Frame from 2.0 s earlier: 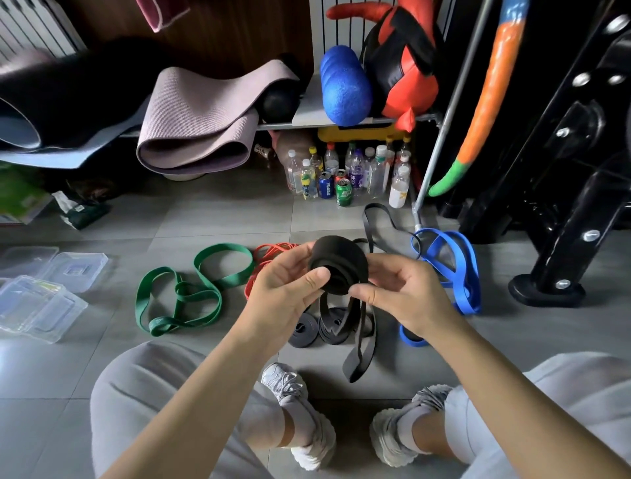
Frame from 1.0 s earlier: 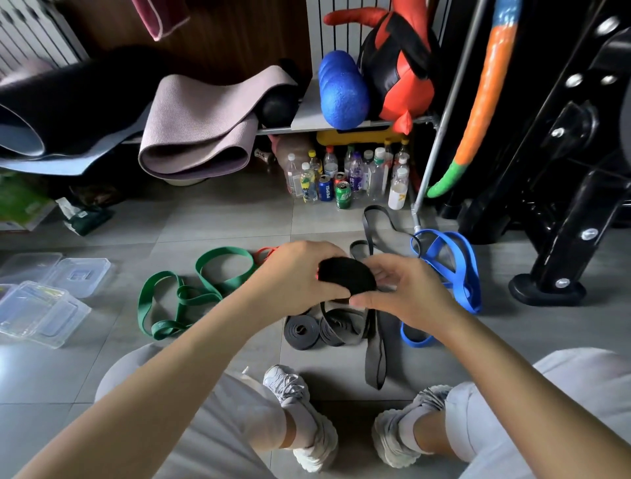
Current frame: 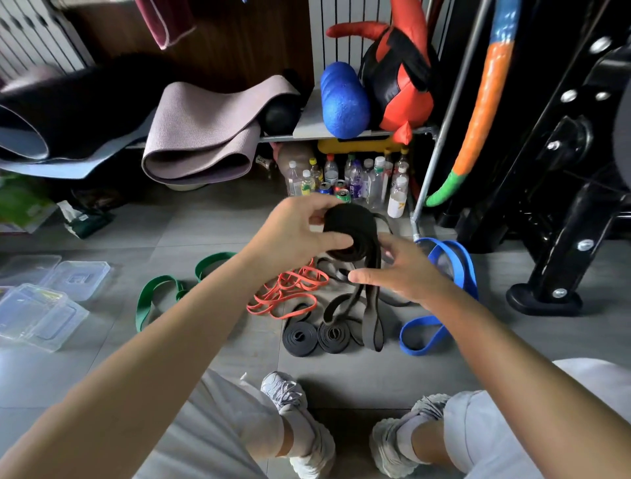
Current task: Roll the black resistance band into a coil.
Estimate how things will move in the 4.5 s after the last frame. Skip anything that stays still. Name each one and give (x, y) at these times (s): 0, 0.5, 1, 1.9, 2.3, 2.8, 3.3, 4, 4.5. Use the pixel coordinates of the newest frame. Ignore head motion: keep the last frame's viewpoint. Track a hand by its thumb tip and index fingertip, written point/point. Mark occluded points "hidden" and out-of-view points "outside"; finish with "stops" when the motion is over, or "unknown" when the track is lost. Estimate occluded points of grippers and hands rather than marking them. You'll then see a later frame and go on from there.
wide black resistance band: (350, 235) (324, 108) (309, 188) (303, 256) (312, 272) (324, 300) (317, 280) (320, 301) (318, 304)
left hand: (346, 241)/(353, 208) (313, 110)/(311, 78) (297, 190)/(296, 160) (299, 265)/(304, 229) (310, 279)/(310, 248) (320, 316)/(332, 263) (317, 297)/(313, 262) (319, 320)/(324, 281) (319, 325)/(307, 260)
right hand: (347, 275)/(349, 247) (379, 151)/(392, 144) (356, 331)/(360, 323) (321, 269)/(318, 228) (326, 287)/(327, 253) (323, 317)/(316, 292) (330, 311)/(331, 274) (330, 326)/(330, 281) (333, 326)/(332, 292)

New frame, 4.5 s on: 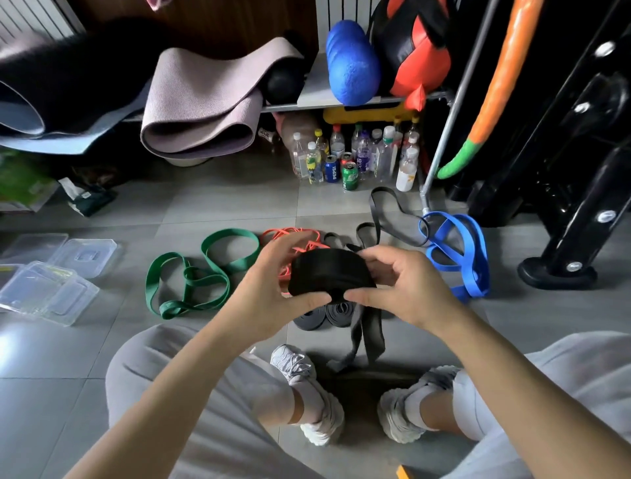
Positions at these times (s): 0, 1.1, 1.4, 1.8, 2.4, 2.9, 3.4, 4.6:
wide black resistance band: (331, 276) (330, 293) (328, 291) (321, 282) (322, 272) (341, 290) (354, 270) (350, 290)
left hand: (333, 297)/(320, 230) (327, 314)/(335, 253) (321, 298)/(339, 257) (310, 288)/(325, 242) (315, 279)/(323, 231) (327, 305)/(358, 258) (350, 284)/(343, 228) (332, 315)/(369, 262)
right hand: (346, 298)/(346, 263) (334, 309)/(327, 287) (335, 314)/(325, 270) (337, 303)/(321, 269) (335, 307)/(331, 262) (337, 306)/(334, 283) (365, 299)/(363, 253) (348, 302)/(343, 273)

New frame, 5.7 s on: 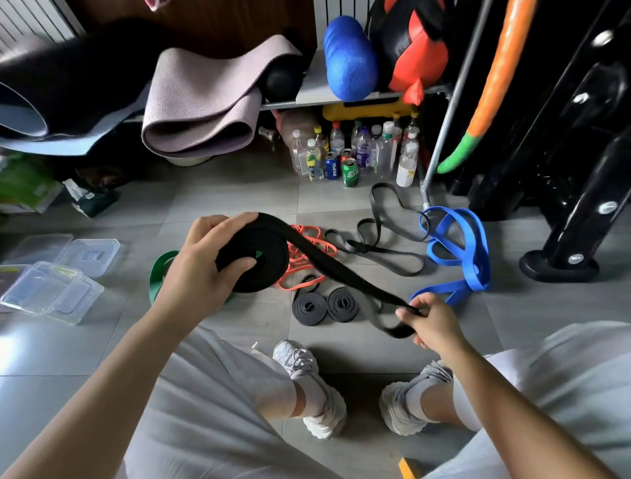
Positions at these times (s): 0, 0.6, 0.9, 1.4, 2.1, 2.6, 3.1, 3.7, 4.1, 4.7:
wide black resistance band: (255, 254) (321, 277) (328, 280) (347, 294) (337, 280) (331, 286) (333, 279) (328, 261) (331, 298) (333, 235)
left hand: (250, 258)/(250, 212) (311, 282)/(330, 243) (327, 290)/(321, 240) (341, 297)/(357, 244) (311, 267)/(316, 251) (326, 273)/(324, 252) (331, 274)/(339, 224) (322, 256)/(306, 232) (340, 286)/(343, 240) (333, 219)/(321, 195)
right hand: (398, 308)/(410, 310) (340, 299)/(339, 250) (344, 290)/(344, 257) (356, 292)/(353, 249) (368, 283)/(364, 248) (359, 285)/(353, 251) (360, 286)/(377, 259) (352, 270)/(364, 229) (359, 290)/(349, 251) (336, 229)/(350, 207)

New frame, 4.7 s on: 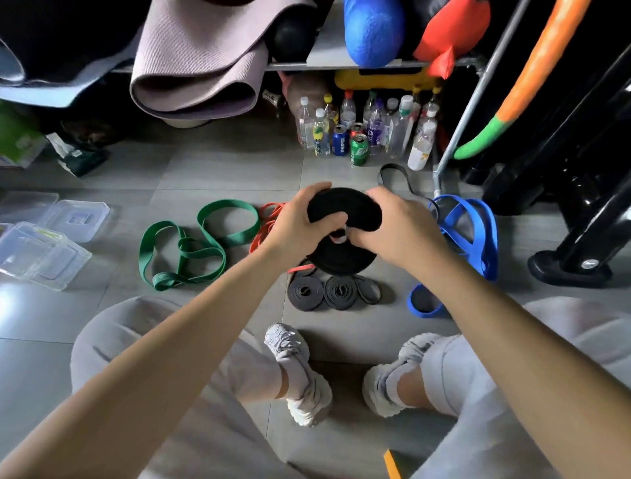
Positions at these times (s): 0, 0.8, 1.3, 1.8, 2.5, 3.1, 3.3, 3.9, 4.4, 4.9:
wide black resistance band: (341, 231) (378, 272) (369, 258) (367, 264) stops
narrow black resistance band: (397, 184) (397, 184) (397, 184) (397, 184) (387, 144) (428, 110) (434, 121) (430, 139) (434, 116) (422, 117)
left hand: (342, 212)/(331, 181) (344, 278)/(340, 277) (350, 285)/(356, 278) (352, 281)/(358, 269) (357, 261)/(355, 247) (410, 119)/(409, 101) (414, 66)/(422, 37) (360, 199)/(359, 145) (385, 172)/(385, 156) (385, 169)/(383, 144)
right hand: (346, 224)/(363, 198) (381, 275)/(393, 271) (372, 262)/(384, 256) (370, 262)/(381, 256) (414, 235)/(415, 239) (408, 113)/(408, 85) (398, 132)/(399, 101) (383, 185)/(375, 165) (391, 182)/(397, 154) (384, 175)/(386, 164)

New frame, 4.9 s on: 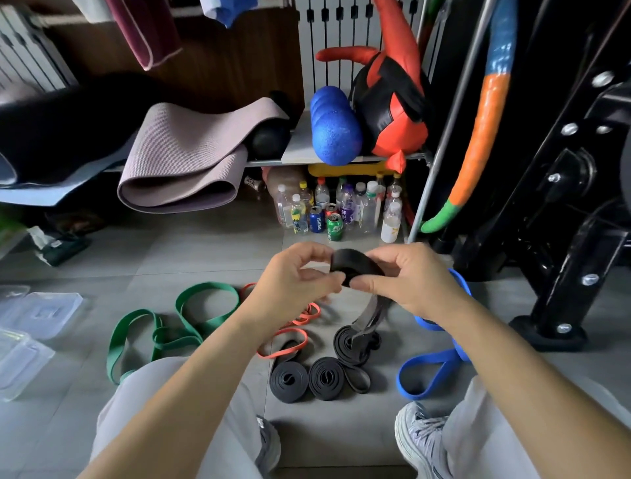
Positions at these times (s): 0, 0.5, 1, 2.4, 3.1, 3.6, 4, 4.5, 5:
narrow black resistance band: (355, 269) (333, 259) (344, 284) (343, 251) (334, 250) (344, 282) (338, 248) (353, 263) (348, 228)
left hand: (344, 277)/(341, 256) (326, 267)/(327, 249) (335, 284)/(342, 265) (330, 261)/(330, 242) (329, 254)/(329, 235) (340, 280)/(343, 263) (333, 252)/(334, 232) (334, 256)/(368, 235) (330, 232)/(334, 198)
right hand: (343, 285)/(346, 272) (338, 275)/(336, 252) (341, 289)/(333, 271) (348, 264)/(343, 246) (343, 279)/(342, 249) (348, 288)/(342, 273) (348, 270)/(349, 246) (349, 270)/(350, 257) (360, 246)/(362, 225)

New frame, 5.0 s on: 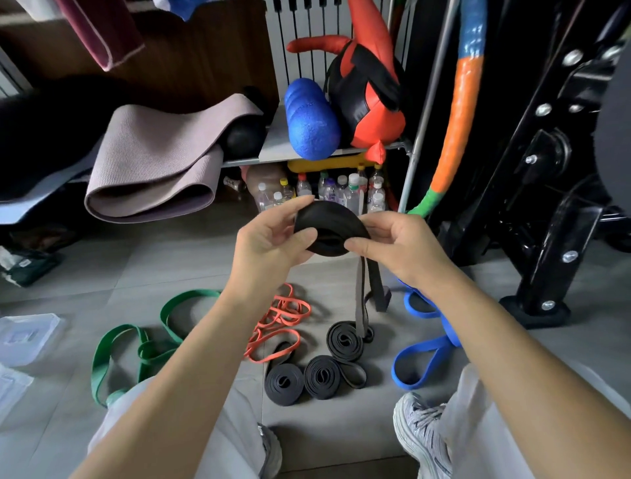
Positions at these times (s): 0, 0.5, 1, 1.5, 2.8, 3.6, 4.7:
narrow black resistance band: (330, 228) (338, 262) (325, 243) (329, 259) (330, 279) (320, 267) (326, 288)
left hand: (312, 234)/(313, 198) (315, 258)/(332, 232) (309, 247)/(308, 225) (313, 256)/(328, 222) (312, 280)/(311, 232) (306, 258)/(309, 232) (318, 287)/(323, 244)
right hand: (344, 246)/(344, 224) (337, 265)/(332, 246) (338, 260)/(336, 241) (334, 272)/(336, 250) (334, 282)/(332, 272) (331, 277)/(330, 253) (330, 296)/(328, 278)

